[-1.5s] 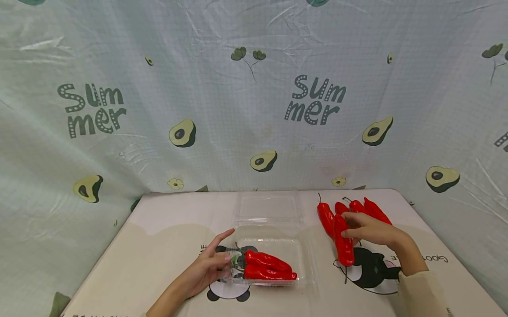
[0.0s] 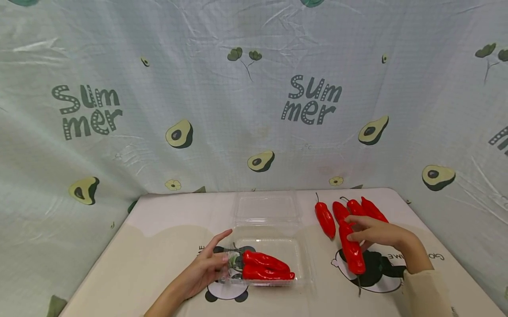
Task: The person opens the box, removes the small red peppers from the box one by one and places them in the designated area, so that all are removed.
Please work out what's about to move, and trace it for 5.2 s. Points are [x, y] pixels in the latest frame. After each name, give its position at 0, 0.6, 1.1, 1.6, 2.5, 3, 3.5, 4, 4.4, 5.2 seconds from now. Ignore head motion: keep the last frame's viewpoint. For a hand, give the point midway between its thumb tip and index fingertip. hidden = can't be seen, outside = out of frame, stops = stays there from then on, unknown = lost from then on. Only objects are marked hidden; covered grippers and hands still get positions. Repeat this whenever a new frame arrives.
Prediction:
right hand: [342, 233] [340, 235] [340, 237] [341, 238] [339, 241] stops

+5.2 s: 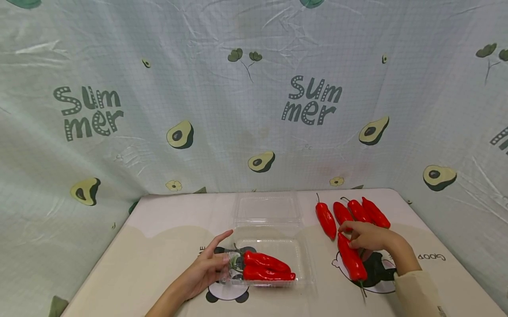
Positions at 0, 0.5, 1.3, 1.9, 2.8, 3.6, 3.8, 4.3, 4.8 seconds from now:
right hand: [339, 242] [340, 244] [342, 243] [342, 243] [342, 243] [342, 241] [343, 241] [345, 238] [345, 231]

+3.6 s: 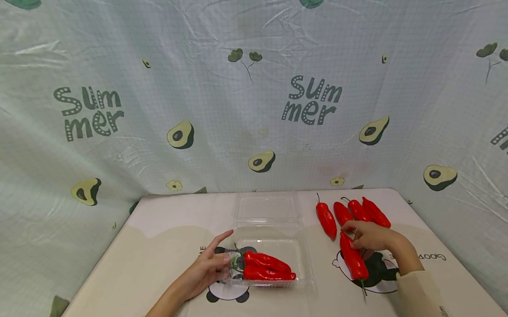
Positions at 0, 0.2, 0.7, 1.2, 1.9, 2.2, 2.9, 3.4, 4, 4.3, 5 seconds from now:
right hand: [342, 241] [343, 241] [346, 238] [346, 231] [338, 228] [333, 228] [327, 227] [321, 225] [305, 225] [295, 230] [269, 244]

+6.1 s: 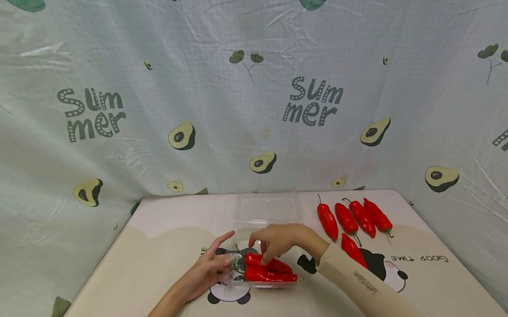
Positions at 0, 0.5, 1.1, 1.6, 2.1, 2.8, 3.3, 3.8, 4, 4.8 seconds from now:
red pepper: [268, 263] [268, 263] [270, 263] [270, 261] [268, 253] [269, 245] [281, 236] [299, 232] [308, 230] [332, 231]
right hand: [253, 259] [257, 263] [259, 264] [259, 262] [259, 255] [262, 243] [271, 233] [291, 226] [301, 225] [326, 225]

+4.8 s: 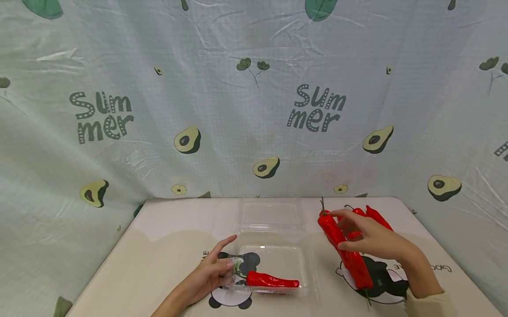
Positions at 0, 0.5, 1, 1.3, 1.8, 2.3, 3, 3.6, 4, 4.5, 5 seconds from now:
red pepper: [335, 236] [343, 237] [351, 240] [358, 240] [362, 241] [368, 242] [380, 255] [385, 263] [384, 267] stops
right hand: [329, 230] [336, 230] [346, 231] [351, 231] [355, 231] [361, 231] [373, 243] [375, 253] [374, 256] stops

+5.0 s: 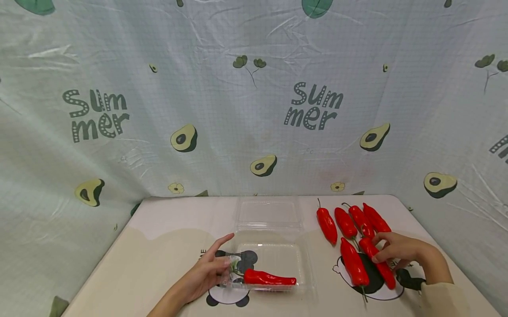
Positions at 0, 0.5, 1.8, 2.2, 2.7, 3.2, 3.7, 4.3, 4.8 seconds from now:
right hand: [368, 253] [368, 254] [368, 254] [370, 252] [372, 247] [369, 239] [367, 240] stops

